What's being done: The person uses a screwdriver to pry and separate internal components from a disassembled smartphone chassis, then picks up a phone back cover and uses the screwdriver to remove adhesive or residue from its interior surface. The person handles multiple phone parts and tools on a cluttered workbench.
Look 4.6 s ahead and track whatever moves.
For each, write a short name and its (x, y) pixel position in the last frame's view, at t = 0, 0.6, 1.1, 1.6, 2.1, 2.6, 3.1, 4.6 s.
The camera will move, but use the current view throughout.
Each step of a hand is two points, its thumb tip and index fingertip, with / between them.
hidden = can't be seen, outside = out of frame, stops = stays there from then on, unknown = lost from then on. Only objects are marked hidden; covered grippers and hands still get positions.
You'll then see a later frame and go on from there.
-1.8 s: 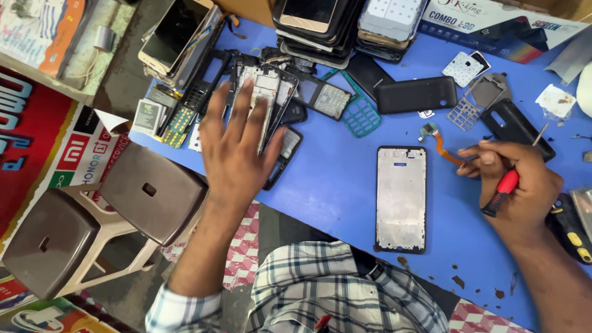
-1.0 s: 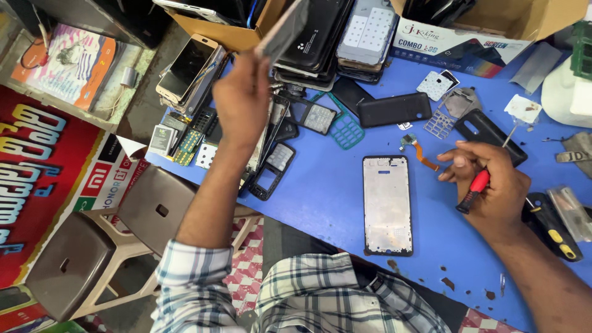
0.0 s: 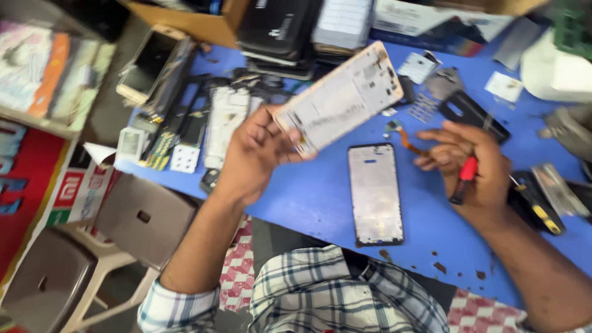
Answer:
gold-edged smartphone screen chassis: (339, 100) (432, 149) (433, 116) (420, 93) (421, 92) (419, 89) stops
red and black screwdriver: (469, 169) (498, 161) (507, 170) (471, 174) stops
left hand: (295, 134)/(296, 117) (415, 156)/(429, 131) (415, 132)/(425, 109) (405, 107)/(418, 97) stops
right hand: (439, 151)/(449, 123) (469, 145)/(481, 121) (482, 152)/(468, 140) (432, 163)/(436, 149) (426, 166)/(431, 153) stops

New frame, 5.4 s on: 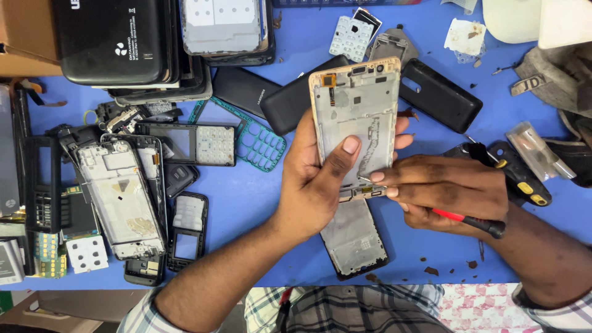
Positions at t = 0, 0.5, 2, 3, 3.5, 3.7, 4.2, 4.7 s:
gold-edged smartphone screen chassis: (356, 129) (355, 128) (348, 126) (344, 129) (341, 130) (341, 128) (339, 130) (344, 130)
left hand: (349, 139)/(356, 101) (350, 137)/(356, 103) (344, 136)/(346, 102) (341, 141)/(343, 104) stops
right hand: (397, 187)/(399, 182) (397, 188)/(400, 181) (393, 194)/(393, 181) (396, 191)/(398, 183) (392, 190)/(393, 180) (390, 188)/(390, 179) (392, 190)/(394, 177) (400, 198)/(399, 188)

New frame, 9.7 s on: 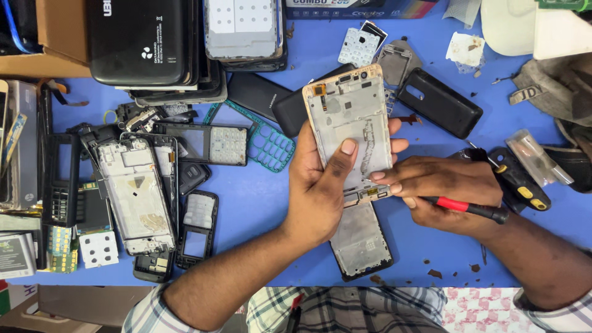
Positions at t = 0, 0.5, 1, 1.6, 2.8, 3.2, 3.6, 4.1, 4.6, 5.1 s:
red and black screwdriver: (451, 203) (452, 204) (458, 204) (456, 204) (452, 207) (449, 206) (445, 205) (450, 199) (444, 204) (440, 200)

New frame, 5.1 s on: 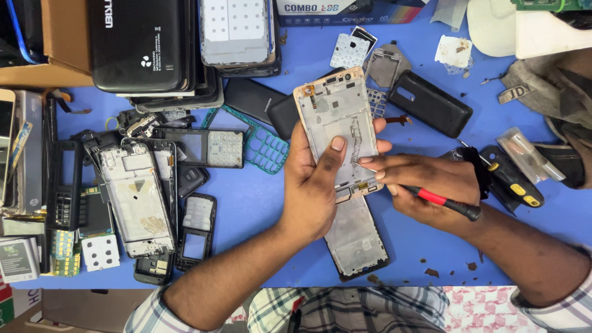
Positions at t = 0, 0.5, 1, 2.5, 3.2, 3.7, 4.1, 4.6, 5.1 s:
red and black screwdriver: (431, 197) (440, 195) (432, 196) (435, 193) (443, 189) (440, 191) (435, 192) (434, 192) (444, 189)

